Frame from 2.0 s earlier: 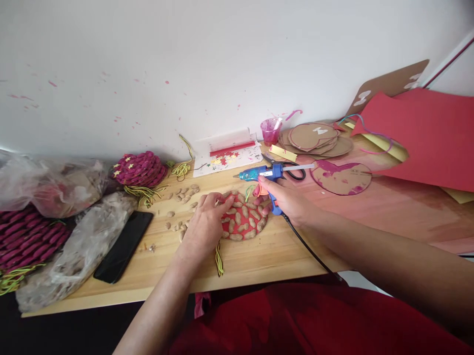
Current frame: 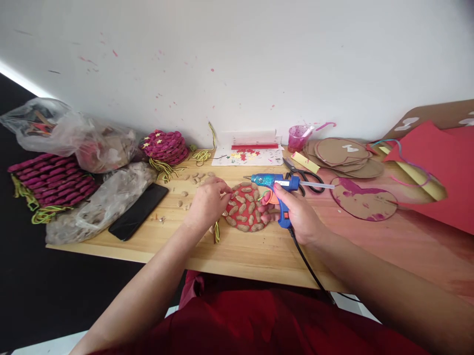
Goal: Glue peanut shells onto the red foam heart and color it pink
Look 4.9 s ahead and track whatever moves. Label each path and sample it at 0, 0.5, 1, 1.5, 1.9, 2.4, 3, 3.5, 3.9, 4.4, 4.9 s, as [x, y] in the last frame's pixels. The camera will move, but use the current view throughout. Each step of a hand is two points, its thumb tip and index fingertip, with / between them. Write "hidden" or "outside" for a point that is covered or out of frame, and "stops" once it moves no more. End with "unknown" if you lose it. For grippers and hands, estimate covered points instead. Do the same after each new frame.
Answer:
blue hot glue gun: [278, 182] [278, 182] [290, 171] [286, 182] stops
left hand: [228, 193]/[232, 195] [228, 193]/[231, 195] [237, 175]/[231, 175] [236, 177]/[231, 183] [239, 178]/[233, 186] [240, 179]/[235, 185] [239, 181]/[235, 183] stops
right hand: [271, 182]/[268, 198] [271, 182]/[268, 196] [285, 175]/[277, 186] [279, 191]/[274, 205] stops

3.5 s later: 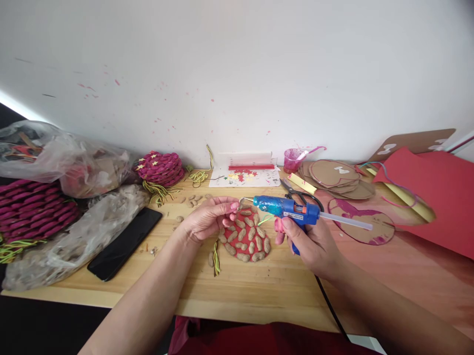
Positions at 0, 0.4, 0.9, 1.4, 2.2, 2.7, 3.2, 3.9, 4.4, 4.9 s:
blue hot glue gun: [289, 209] [289, 208] [288, 209] [287, 209] [284, 217] stops
right hand: [282, 218]/[281, 235] [282, 217]/[281, 232] [281, 219]/[281, 234] [280, 219]/[280, 233] [278, 226]/[277, 245] [276, 226]/[277, 245] [278, 226]/[279, 244] [277, 227]/[278, 245] [276, 227]/[279, 246] [277, 225]/[277, 240]

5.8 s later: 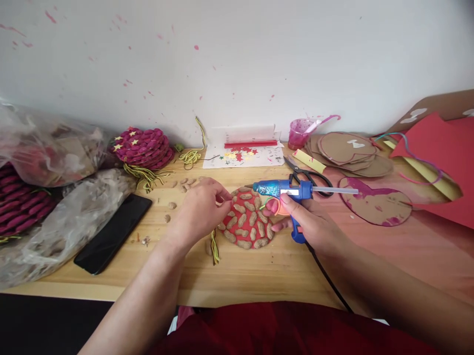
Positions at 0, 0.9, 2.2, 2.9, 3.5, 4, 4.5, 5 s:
left hand: [225, 201]/[230, 204] [227, 200]/[231, 203] [228, 198]/[231, 202] [228, 198]/[230, 201] [214, 205]/[235, 200] [216, 208]/[235, 201] stops
right hand: [278, 194]/[272, 209] [278, 192]/[273, 208] [277, 191]/[271, 206] [278, 189]/[274, 203] [284, 185]/[278, 192] [282, 186]/[278, 195] [280, 185]/[278, 192] [283, 185]/[281, 193]

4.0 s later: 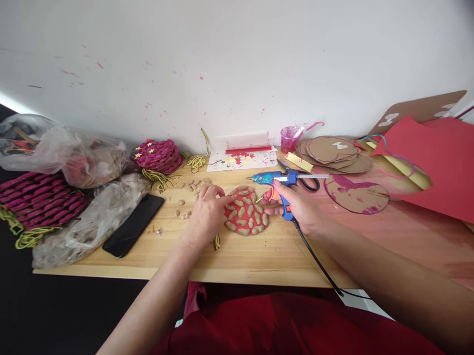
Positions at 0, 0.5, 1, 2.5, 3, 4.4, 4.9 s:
peanut shell: [211, 235] [211, 235] [211, 235] [211, 235] [206, 227] hidden hidden
left hand: [218, 203]/[235, 197] [220, 204]/[236, 202] [218, 206]/[234, 200] [199, 203]/[210, 196] [205, 226]/[207, 219] [211, 192]/[205, 172] [161, 183]/[168, 172]

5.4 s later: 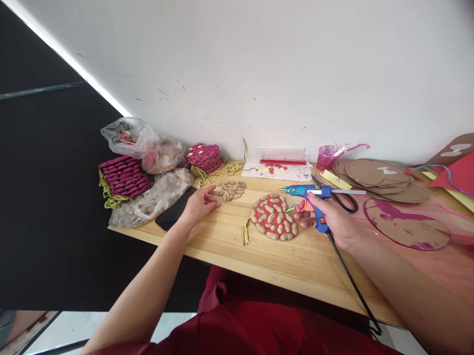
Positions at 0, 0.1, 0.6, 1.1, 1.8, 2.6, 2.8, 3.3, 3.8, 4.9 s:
left hand: [218, 203]/[216, 186] [219, 200]/[218, 185] [206, 180]/[207, 174] [195, 204]/[196, 201] [195, 217]/[196, 214] [197, 221]/[197, 214] [199, 219]/[202, 215] [199, 217]/[202, 216] [197, 216]/[202, 219] [195, 204]/[193, 207]

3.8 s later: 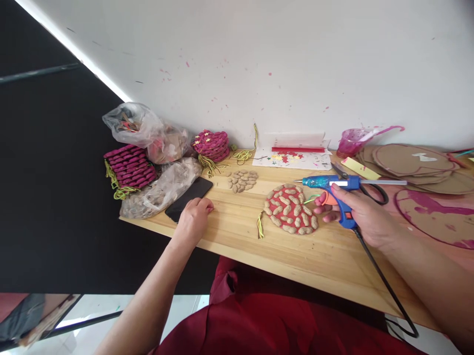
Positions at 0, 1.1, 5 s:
blue hot glue gun: [333, 183] [332, 184] outside
peanut shell scraps: [212, 207] [200, 206] hidden
left hand: [207, 207]/[212, 211] [205, 196]/[203, 198] unknown
right hand: [324, 188]/[325, 185] [325, 187]/[324, 188] outside

